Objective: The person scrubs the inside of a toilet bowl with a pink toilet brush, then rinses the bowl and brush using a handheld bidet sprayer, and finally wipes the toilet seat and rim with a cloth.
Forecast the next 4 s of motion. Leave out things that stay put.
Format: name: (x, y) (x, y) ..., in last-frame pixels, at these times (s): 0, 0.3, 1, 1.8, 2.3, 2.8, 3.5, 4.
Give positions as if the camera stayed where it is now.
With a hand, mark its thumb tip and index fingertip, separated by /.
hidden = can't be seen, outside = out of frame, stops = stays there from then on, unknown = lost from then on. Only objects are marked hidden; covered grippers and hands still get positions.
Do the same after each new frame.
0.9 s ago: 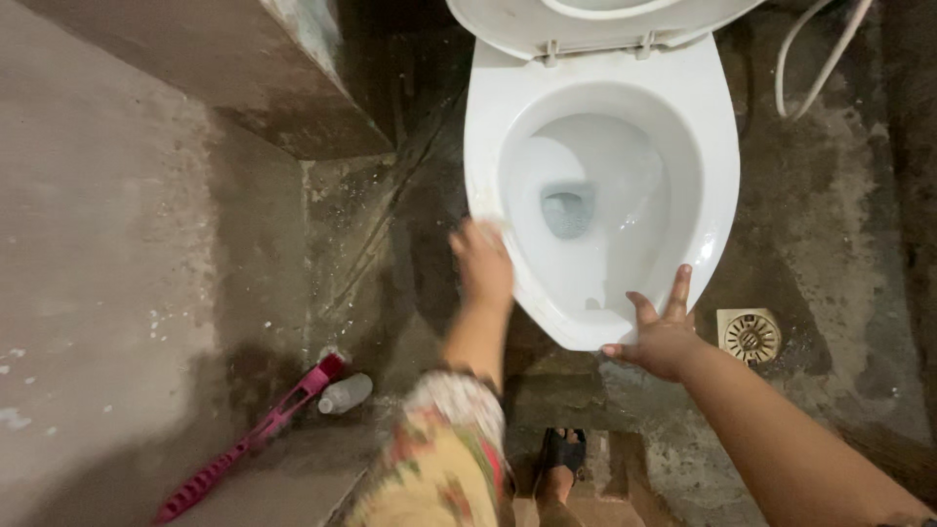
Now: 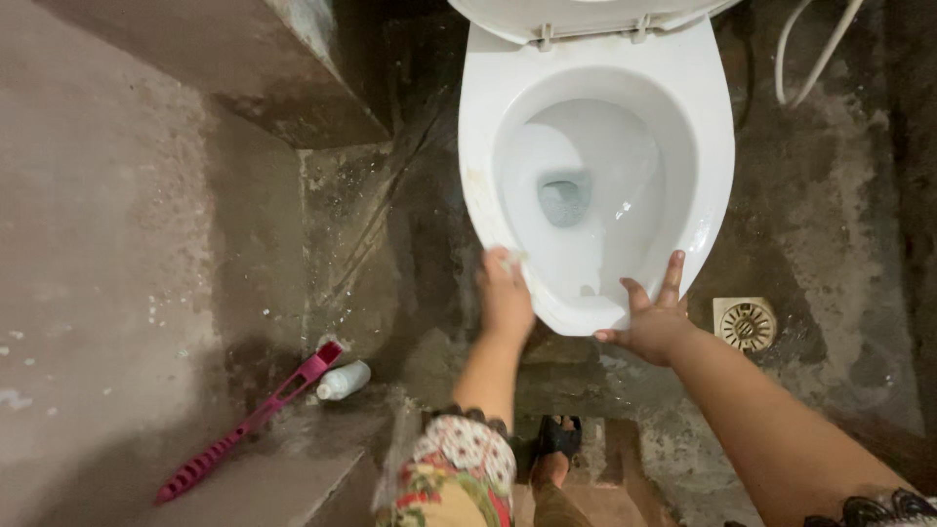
small pale green-white cloth: (514, 259) (538, 293) (501, 241) (555, 301) (542, 287) (518, 261) (491, 209) hidden
left hand: (515, 263)/(505, 251) (539, 295)/(527, 280) (504, 251)/(494, 239) (552, 306)/(535, 291) (537, 292)/(521, 283) (523, 255)/(501, 262) (484, 187)/(456, 190) (491, 154)/(477, 112)
right hand: (598, 336)/(630, 275) (598, 333)/(629, 272) (600, 332)/(629, 271) (613, 293)/(700, 258) (620, 289)/(664, 302) (618, 291)/(667, 301) (617, 291)/(679, 305) (628, 274)/(699, 283)

